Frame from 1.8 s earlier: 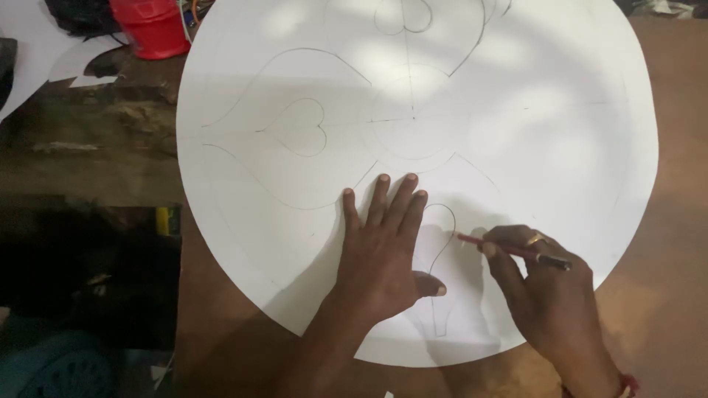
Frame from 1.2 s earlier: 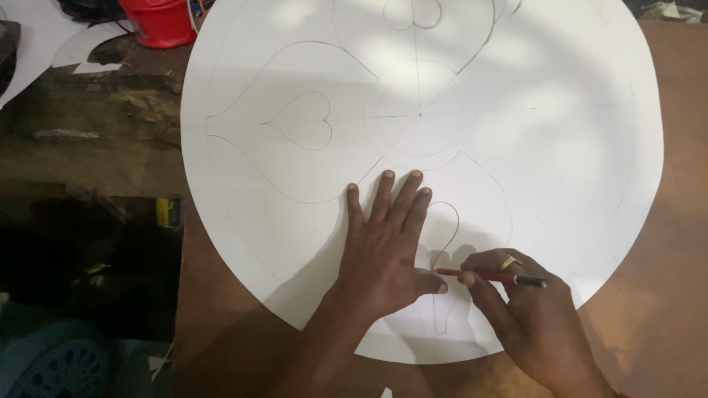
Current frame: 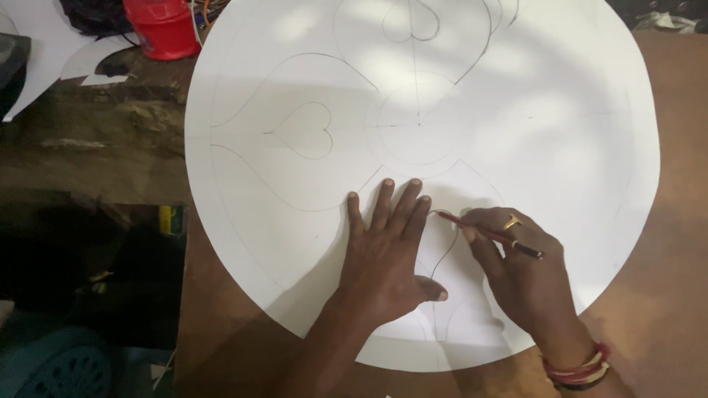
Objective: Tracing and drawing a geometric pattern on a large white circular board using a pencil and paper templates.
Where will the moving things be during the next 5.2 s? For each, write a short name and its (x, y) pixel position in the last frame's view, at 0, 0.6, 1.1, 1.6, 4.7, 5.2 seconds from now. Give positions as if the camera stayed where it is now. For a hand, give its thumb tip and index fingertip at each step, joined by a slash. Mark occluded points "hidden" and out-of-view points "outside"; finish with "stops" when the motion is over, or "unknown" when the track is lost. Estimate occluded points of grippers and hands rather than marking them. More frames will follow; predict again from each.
red pencil with black end: (489, 233) (505, 226) (495, 272) (588, 295) hidden hidden
right hand: (467, 231)/(469, 219) (482, 226)/(483, 217) (474, 274)/(475, 265) (554, 269)/(542, 257) unknown

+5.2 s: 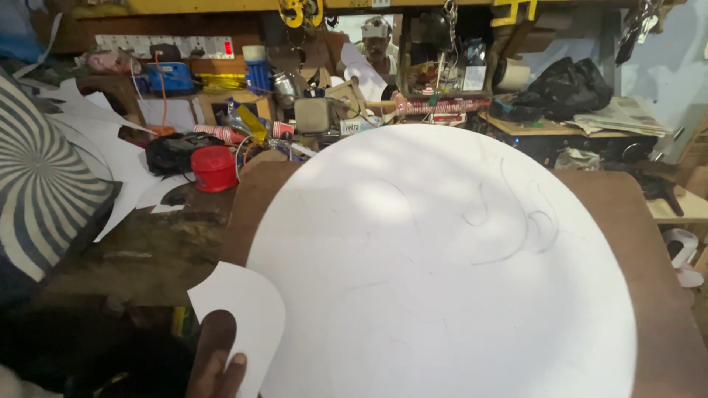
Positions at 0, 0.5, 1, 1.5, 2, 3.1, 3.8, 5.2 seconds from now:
red pencil with black end: hidden (477, 379) hidden hidden hidden hidden (573, 342) outside
curved white paper template: hidden (366, 335) (425, 331) (446, 332) (466, 332) (453, 333) (209, 250) (335, 314)
large white circular board: hidden (392, 241) (388, 246) (389, 242) (386, 238) (386, 219) (412, 225) (387, 222)

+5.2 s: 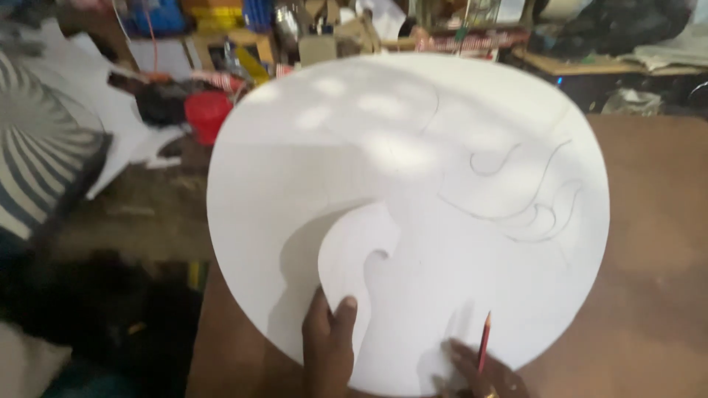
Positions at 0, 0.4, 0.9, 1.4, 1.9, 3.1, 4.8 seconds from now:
red pencil with black end: (482, 352) (498, 374) (494, 365) (485, 338) (468, 328) (469, 327) (476, 320)
curved white paper template: (345, 265) (370, 251) (386, 264) (385, 266) (385, 267) (380, 273) (381, 272)
left hand: (350, 300)/(344, 276) (391, 303)/(377, 266) (406, 326)/(393, 288) (407, 325)/(395, 290) (407, 326)/(395, 292) (396, 321)/(366, 284) (395, 320)/(368, 282)
right hand: outside/(471, 379) (466, 385)/(476, 361) (459, 374)/(471, 346) (456, 346)/(463, 323) (448, 343)/(447, 322) (451, 345)/(445, 317) (472, 353)/(465, 326)

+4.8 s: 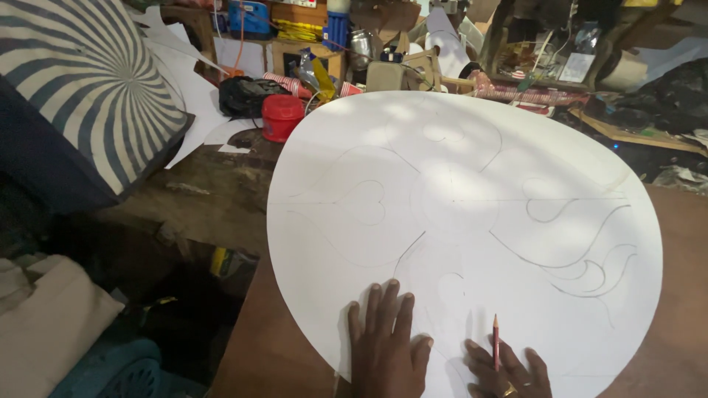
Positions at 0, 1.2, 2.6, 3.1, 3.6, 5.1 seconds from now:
red pencil with black end: (497, 365) (497, 371) hidden hidden hidden (512, 299)
left hand: (427, 343)/(405, 299) (442, 355)/(435, 305) (441, 355)/(433, 304) (460, 372)/(431, 300) (462, 372)/(430, 297) (466, 371)/(433, 300)
right hand: outside/(484, 369) (478, 384)/(476, 361) unknown

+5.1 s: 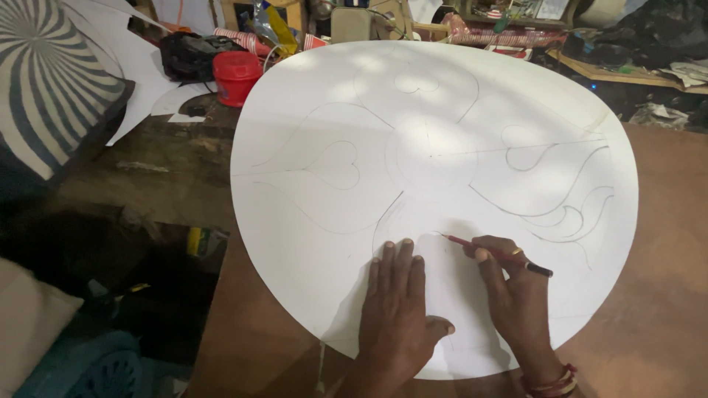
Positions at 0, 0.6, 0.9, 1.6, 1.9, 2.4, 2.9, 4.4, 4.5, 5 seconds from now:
red pencil with black end: (497, 254) (470, 257) (472, 279) (498, 295) (473, 262) (480, 221) (488, 228) (533, 249) (517, 246) (501, 223)
left hand: (451, 326)/(417, 260) (452, 328)/(414, 261) (452, 327)/(415, 258) (451, 326)/(412, 260) (453, 326)/(414, 261) (451, 326)/(413, 261) (451, 327)/(413, 261) (423, 290)/(416, 268) stops
right hand: (481, 251)/(478, 244) (454, 258)/(448, 248) (462, 282)/(453, 267) (487, 302)/(480, 292) (465, 271)/(459, 264) (462, 226)/(458, 226) (468, 232)/(467, 233) (505, 253)/(496, 248) (484, 247)/(484, 242) (471, 220)/(457, 216)

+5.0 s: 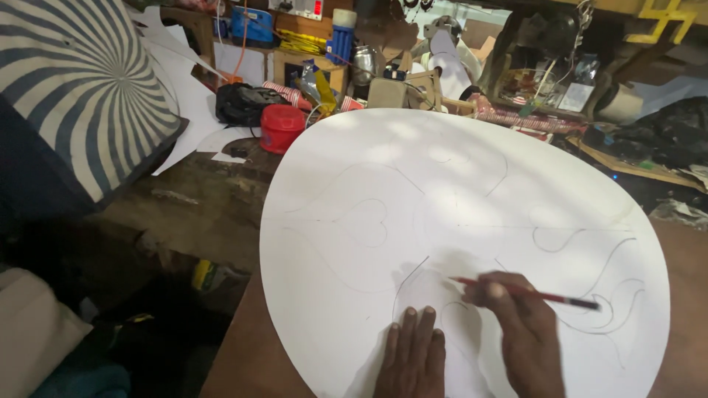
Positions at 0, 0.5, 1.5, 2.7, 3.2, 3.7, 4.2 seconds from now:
red pencil with black end: (524, 293) (460, 274) (454, 277) (442, 278) (430, 297) outside outside
left hand: (441, 357)/(433, 333) (451, 365)/(433, 327) outside/(438, 326) outside/(434, 330) outside/(433, 319) outside/(438, 323) (425, 318)/(430, 322)
right hand: (494, 286)/(480, 281) (438, 277)/(428, 279) (429, 280)/(422, 281) (416, 283)/(410, 287) (420, 321)/(415, 315) outside/(489, 390) outside

